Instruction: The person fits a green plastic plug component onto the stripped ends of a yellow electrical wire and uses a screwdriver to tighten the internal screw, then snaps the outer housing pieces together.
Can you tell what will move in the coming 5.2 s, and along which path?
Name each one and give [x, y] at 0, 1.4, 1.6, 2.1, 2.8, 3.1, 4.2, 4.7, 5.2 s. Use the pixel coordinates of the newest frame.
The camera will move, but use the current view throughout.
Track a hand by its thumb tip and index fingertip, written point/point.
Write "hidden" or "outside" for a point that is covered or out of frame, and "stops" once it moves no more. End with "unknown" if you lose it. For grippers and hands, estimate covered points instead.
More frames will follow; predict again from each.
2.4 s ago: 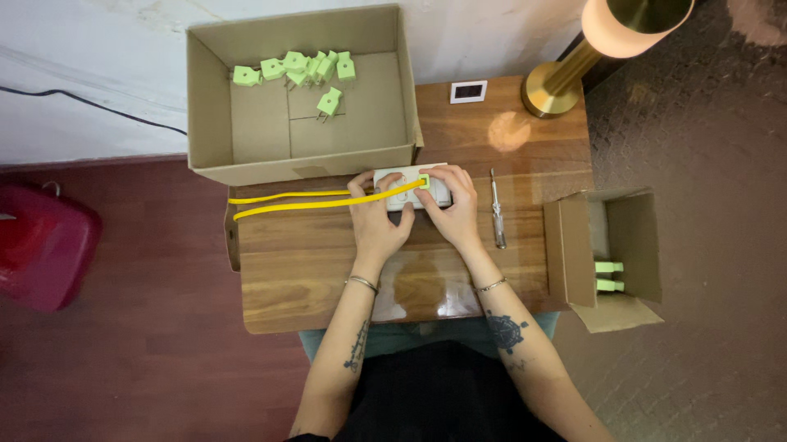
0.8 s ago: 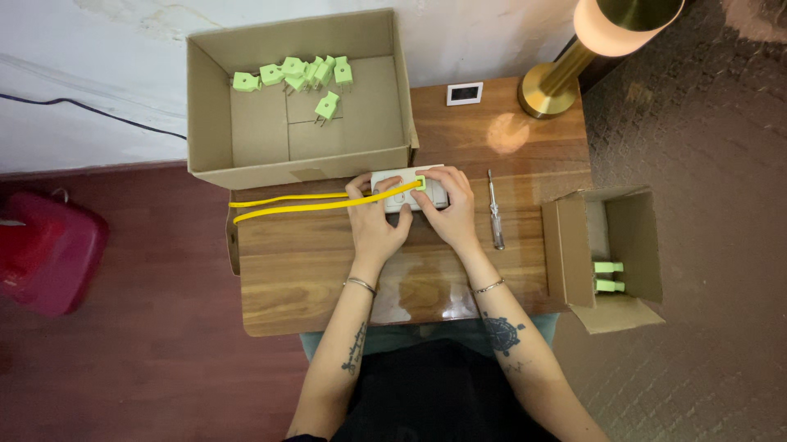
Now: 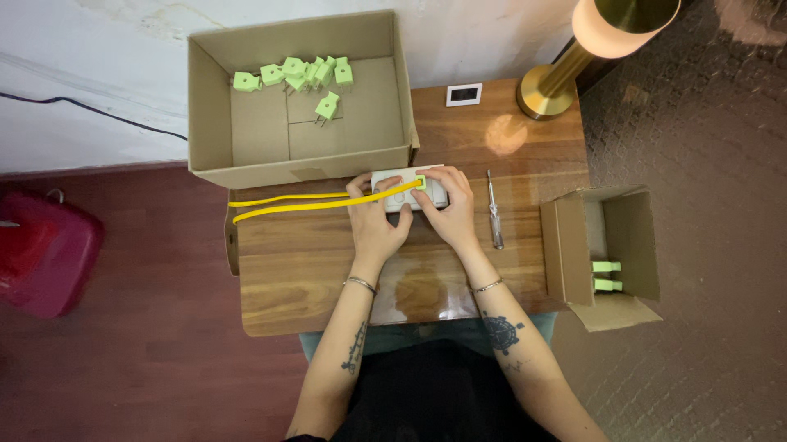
left hand: [409, 206]/[400, 179] [408, 206]/[398, 180] [409, 205]/[399, 179] [409, 207]/[399, 181] [409, 207]/[400, 181] [409, 207]/[399, 182] [399, 193]/[388, 171] stops

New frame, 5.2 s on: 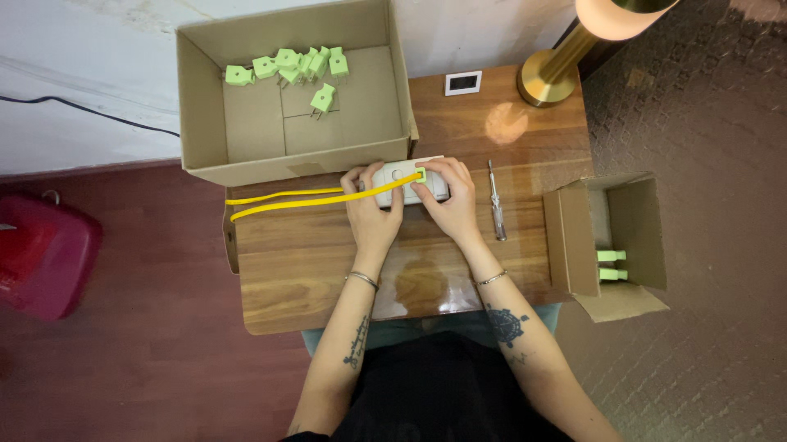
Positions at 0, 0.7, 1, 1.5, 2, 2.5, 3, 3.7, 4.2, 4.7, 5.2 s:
green plug on yellow cord: [421, 176] [420, 174] [420, 175] [421, 175] [420, 176] [421, 176] [421, 176] [420, 178] [420, 178] [424, 176] [436, 192]
left hand: [399, 186]/[382, 165] [400, 187]/[381, 170] [398, 187]/[381, 170] [399, 187]/[381, 170] [399, 188]/[380, 169] [403, 187]/[385, 168] [420, 198]/[396, 166] [424, 203]/[399, 165] [426, 206]/[400, 166] [428, 205]/[399, 166] [428, 212]/[395, 167]
right hand: [411, 181]/[417, 165] [411, 181]/[417, 165] [413, 182]/[417, 166] [412, 182]/[417, 165] [411, 182]/[417, 165] [411, 181]/[417, 165] [413, 184]/[420, 164] [410, 187]/[415, 163] [412, 186]/[415, 168] [414, 184]/[419, 167] [428, 202]/[433, 180]

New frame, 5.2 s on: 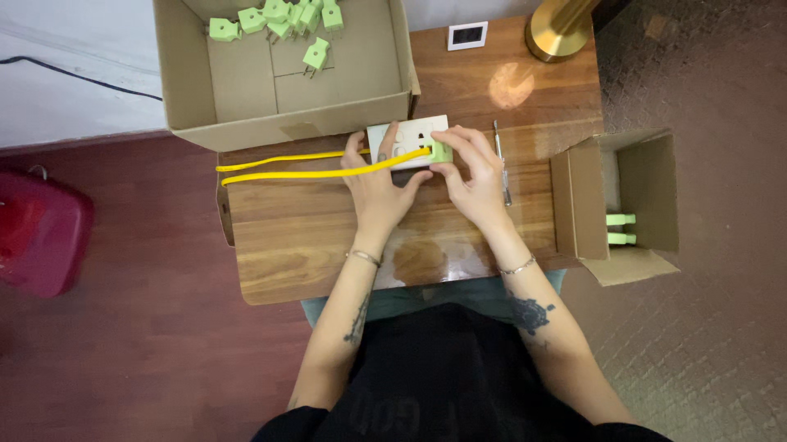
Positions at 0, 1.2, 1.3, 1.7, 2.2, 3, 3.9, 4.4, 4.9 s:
green plug on yellow cord: [439, 151] [439, 192] [438, 192] stops
yellow electrical wire: [325, 174] [311, 191] stops
clear-handled screwdriver: [502, 163] [502, 163] [501, 163] [501, 162] [511, 162] [459, 171] [453, 176] [445, 181] [451, 178]
left hand: [430, 175]/[395, 126] [441, 202]/[433, 187] stops
right hand: [431, 161]/[435, 137] [480, 189]/[481, 175] [492, 182]/[502, 173] [495, 179]/[514, 186] [504, 168]/[519, 170] [445, 173]/[460, 168] [439, 178]/[453, 170] [439, 185]/[437, 181] [449, 187]/[435, 161]

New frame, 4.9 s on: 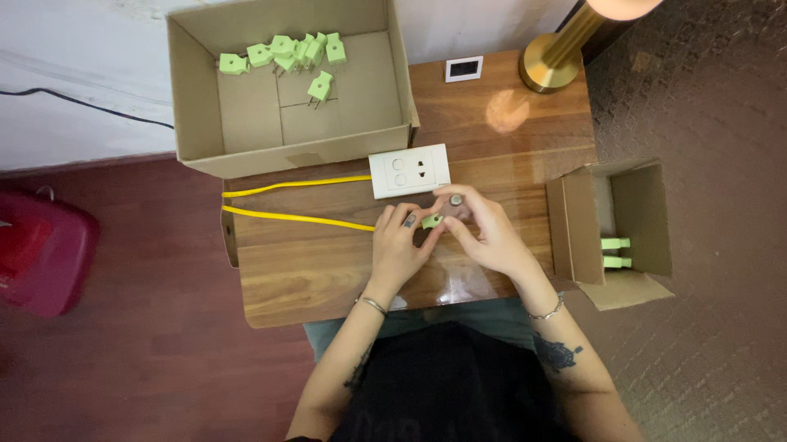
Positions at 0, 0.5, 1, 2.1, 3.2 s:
right hand: [448, 215]/[435, 191] [450, 213]/[436, 209] [431, 229]/[443, 210] [448, 209]/[425, 194] [429, 226]/[435, 210]

